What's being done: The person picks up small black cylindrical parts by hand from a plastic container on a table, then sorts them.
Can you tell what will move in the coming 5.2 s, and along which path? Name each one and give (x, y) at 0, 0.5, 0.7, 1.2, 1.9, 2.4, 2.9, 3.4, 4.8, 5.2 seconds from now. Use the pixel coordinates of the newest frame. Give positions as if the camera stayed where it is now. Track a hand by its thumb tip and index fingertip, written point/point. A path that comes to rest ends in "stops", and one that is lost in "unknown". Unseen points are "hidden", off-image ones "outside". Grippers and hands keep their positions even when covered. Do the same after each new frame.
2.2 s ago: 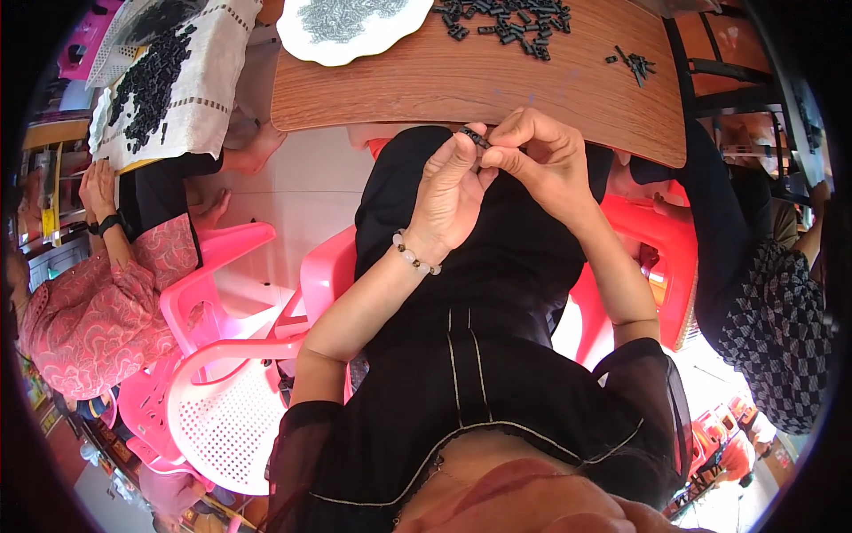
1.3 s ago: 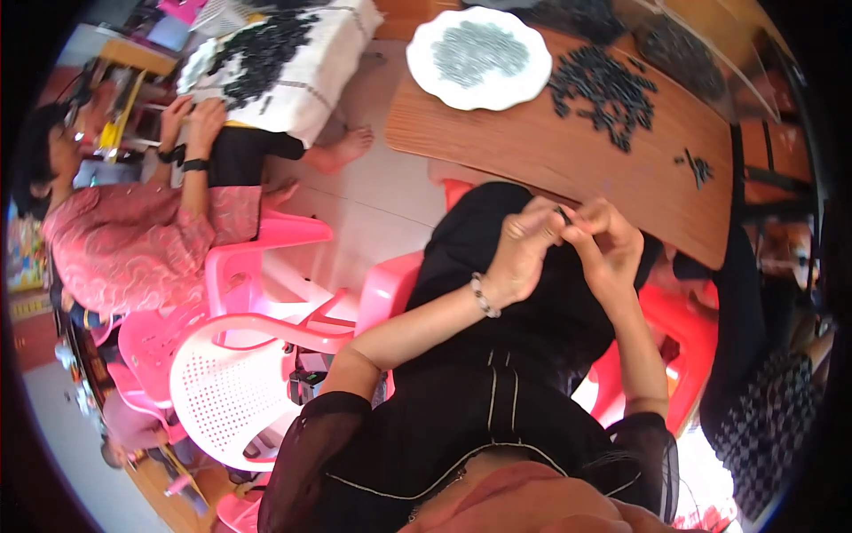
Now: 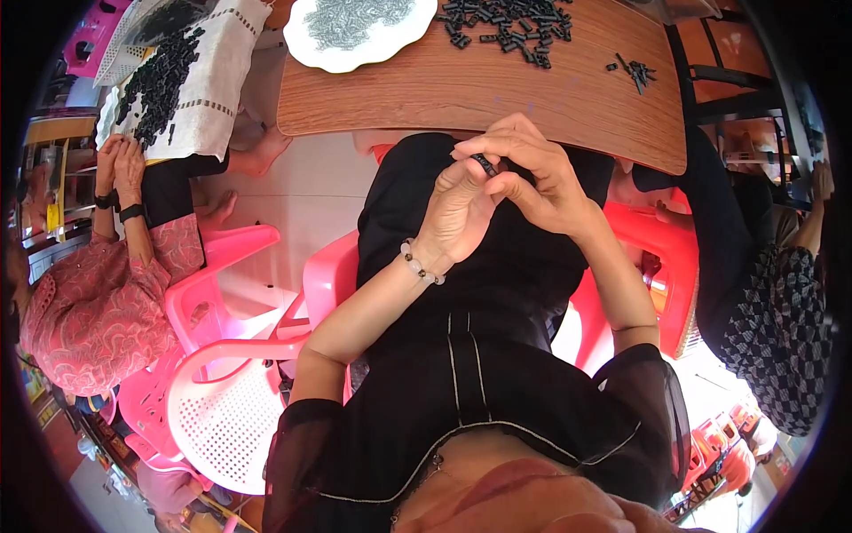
left hand: (471, 167)/(481, 166) (470, 167)/(479, 162) (473, 171)/(480, 164) (469, 164)/(485, 159) (468, 167)/(484, 164) (469, 167)/(493, 165) (474, 174)/(493, 163) (467, 161)/(480, 150) (457, 147)/(485, 138) (461, 151)/(487, 137)
right hand: (487, 198)/(465, 147) (486, 192)/(469, 152) (484, 192)/(470, 153) (484, 186)/(474, 146) (485, 188)/(477, 154) (486, 194)/(477, 157) (485, 191)/(478, 158) (486, 186)/(470, 148) (489, 178)/(498, 131) (488, 170)/(503, 153)

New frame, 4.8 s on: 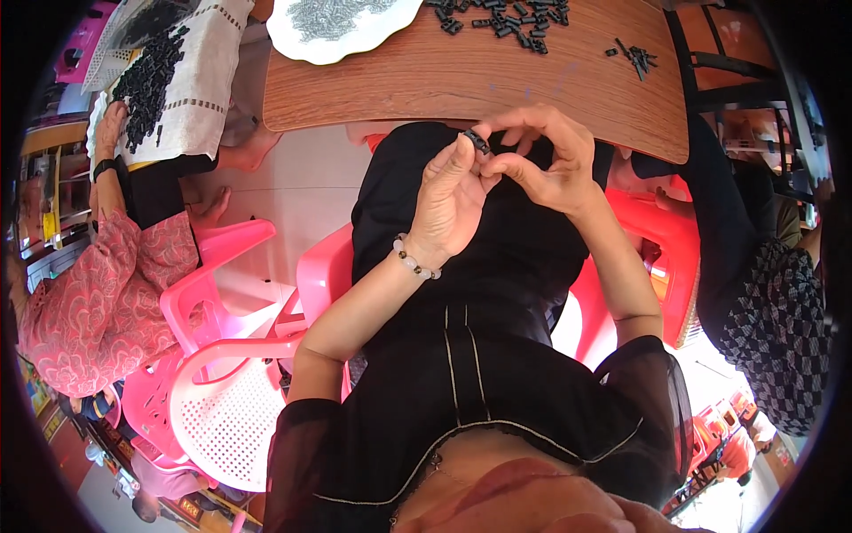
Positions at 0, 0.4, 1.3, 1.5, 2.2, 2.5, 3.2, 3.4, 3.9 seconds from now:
left hand: (454, 139)/(483, 128) (459, 142)/(486, 128) (463, 138)/(493, 130) (461, 139)/(490, 132) (467, 148)/(471, 169) (464, 141)/(470, 162) (464, 141)/(470, 159) (463, 140)/(470, 156) (436, 114)/(458, 99)
right hand: (488, 171)/(497, 122) (487, 162)/(503, 145) outside unknown

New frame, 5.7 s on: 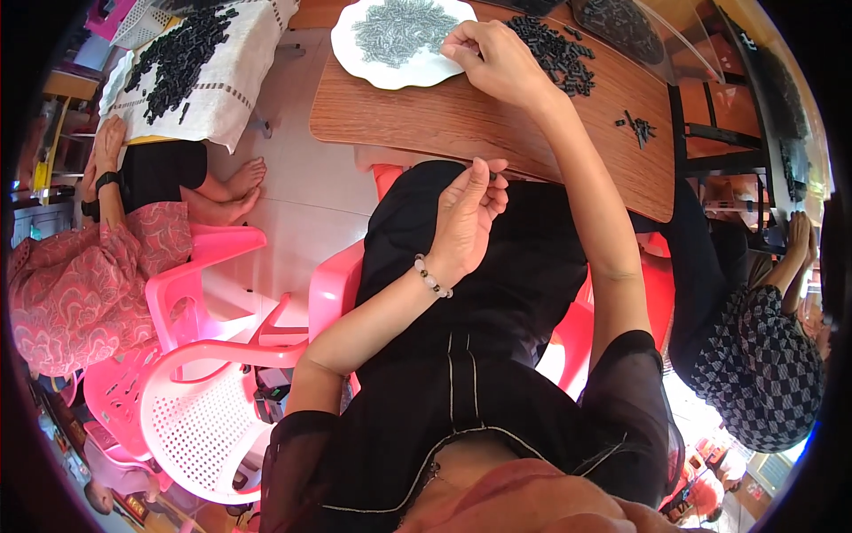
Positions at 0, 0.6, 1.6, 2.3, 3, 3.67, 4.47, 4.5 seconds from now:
small black cylindrical part: (491, 175) hidden (491, 176) (496, 191) (500, 192) (504, 174) (493, 174) (492, 174)
tiny silver metal spring: hidden hidden (510, 162) (503, 186) hidden hidden hidden hidden
left hand: (476, 163)/(502, 165) (478, 165)/(504, 171) (478, 159)/(502, 145) (487, 166)/(503, 143) (482, 161)/(514, 155) (489, 169)/(512, 174) (481, 165)/(499, 172) (481, 166)/(500, 173)
right hand: (449, 47)/(455, 47) (440, 44)/(447, 42) (525, 164)/(526, 159) (516, 184)/(523, 179) (512, 203)/(515, 189) (515, 186)/(524, 178) (578, 72)/(576, 63) (576, 70)/(573, 62)

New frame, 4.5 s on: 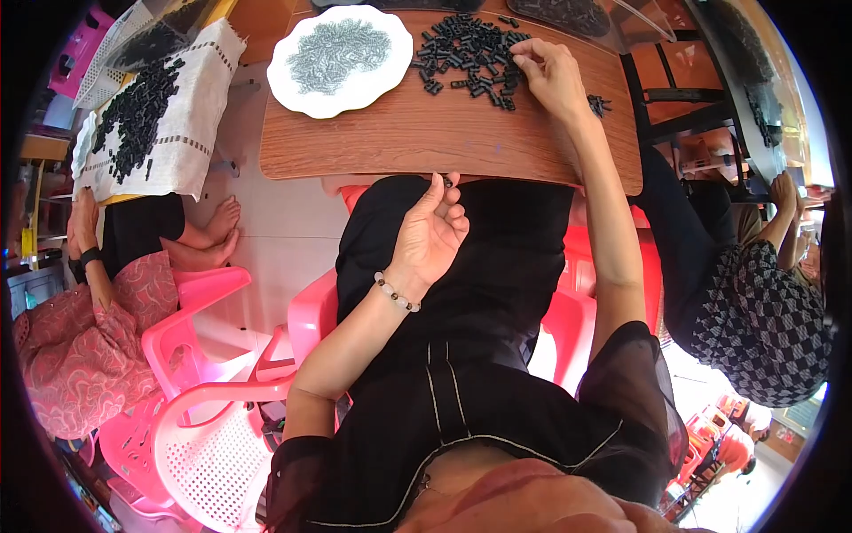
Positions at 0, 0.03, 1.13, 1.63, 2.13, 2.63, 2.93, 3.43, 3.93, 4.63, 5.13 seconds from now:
small black cylindrical part: (446, 181) (446, 181) (448, 184) (447, 179) (454, 186) (456, 187) stops
small black cylindrical part: (511, 52) (511, 52) (508, 61) (467, 177) (468, 191) (474, 196) (470, 202) stops
left hand: (432, 175)/(453, 178) (433, 176)/(454, 179) (434, 179)/(454, 181) (430, 176)/(453, 175) (436, 182)/(461, 180) (443, 187)/(464, 182) (444, 188)/(467, 184) (441, 188)/(463, 185) (442, 190)/(461, 188) (453, 199)/(468, 192) (446, 196)/(463, 191)
right hand: (520, 59)/(516, 51) (517, 58)/(514, 50) (520, 54)/(505, 56) (482, 169)/(473, 163) (472, 199)/(472, 186) (481, 205)/(481, 193) (477, 213)/(479, 200) (475, 205)/(478, 195) (475, 212)/(482, 202) (477, 216)/(485, 212) (472, 211)/(478, 202)

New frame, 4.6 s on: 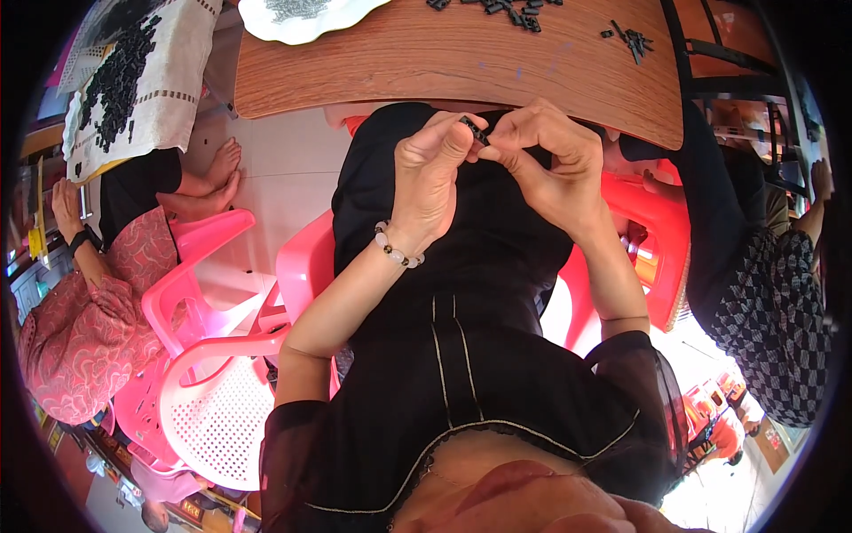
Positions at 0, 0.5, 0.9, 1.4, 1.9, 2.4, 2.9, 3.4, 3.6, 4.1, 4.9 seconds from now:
small black cylindrical part: (470, 125) (465, 121) (470, 125) (470, 122) (473, 123) (469, 125) (477, 125) (475, 127) (478, 130) (493, 142) (490, 141)
small black cylindrical part: (482, 139) (477, 133) (479, 136) (482, 134) (482, 134) (476, 134) (486, 134) (485, 136) (487, 143) (498, 153) (494, 146)
left hand: (460, 129)/(481, 122) (452, 125)/(475, 121) (453, 126)/(476, 122) (447, 118)/(471, 117) (457, 123)/(477, 119) (453, 123)/(477, 123) (458, 119)/(486, 120) (456, 124)/(480, 125) (461, 133)/(484, 133) (474, 140)/(499, 141) (475, 138)/(501, 133)
right hand: (491, 151)/(500, 147) (485, 145)/(492, 135) (490, 149)/(497, 145) (493, 149)/(499, 144) (494, 150)/(499, 144) (492, 146)/(495, 146) (495, 146)/(502, 144) (492, 146)/(503, 131) (491, 145)/(495, 101) (504, 162)/(490, 123) (505, 151)/(487, 125)

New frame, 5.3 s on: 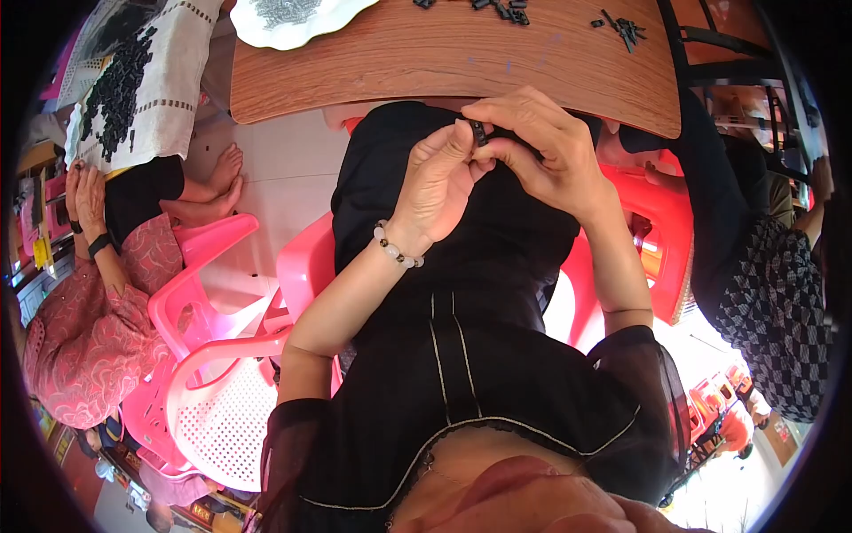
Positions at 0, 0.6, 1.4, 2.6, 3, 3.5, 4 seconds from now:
small black cylindrical part: (477, 129) (474, 129) (470, 124) (481, 110) hidden hidden hidden
small black cylindrical part: (481, 140) (478, 141) (476, 135) (489, 116) hidden hidden hidden
right hand: (491, 149)/(476, 110) (485, 154)/(477, 109) (483, 141)/(473, 106) (495, 125)/(511, 120) unknown

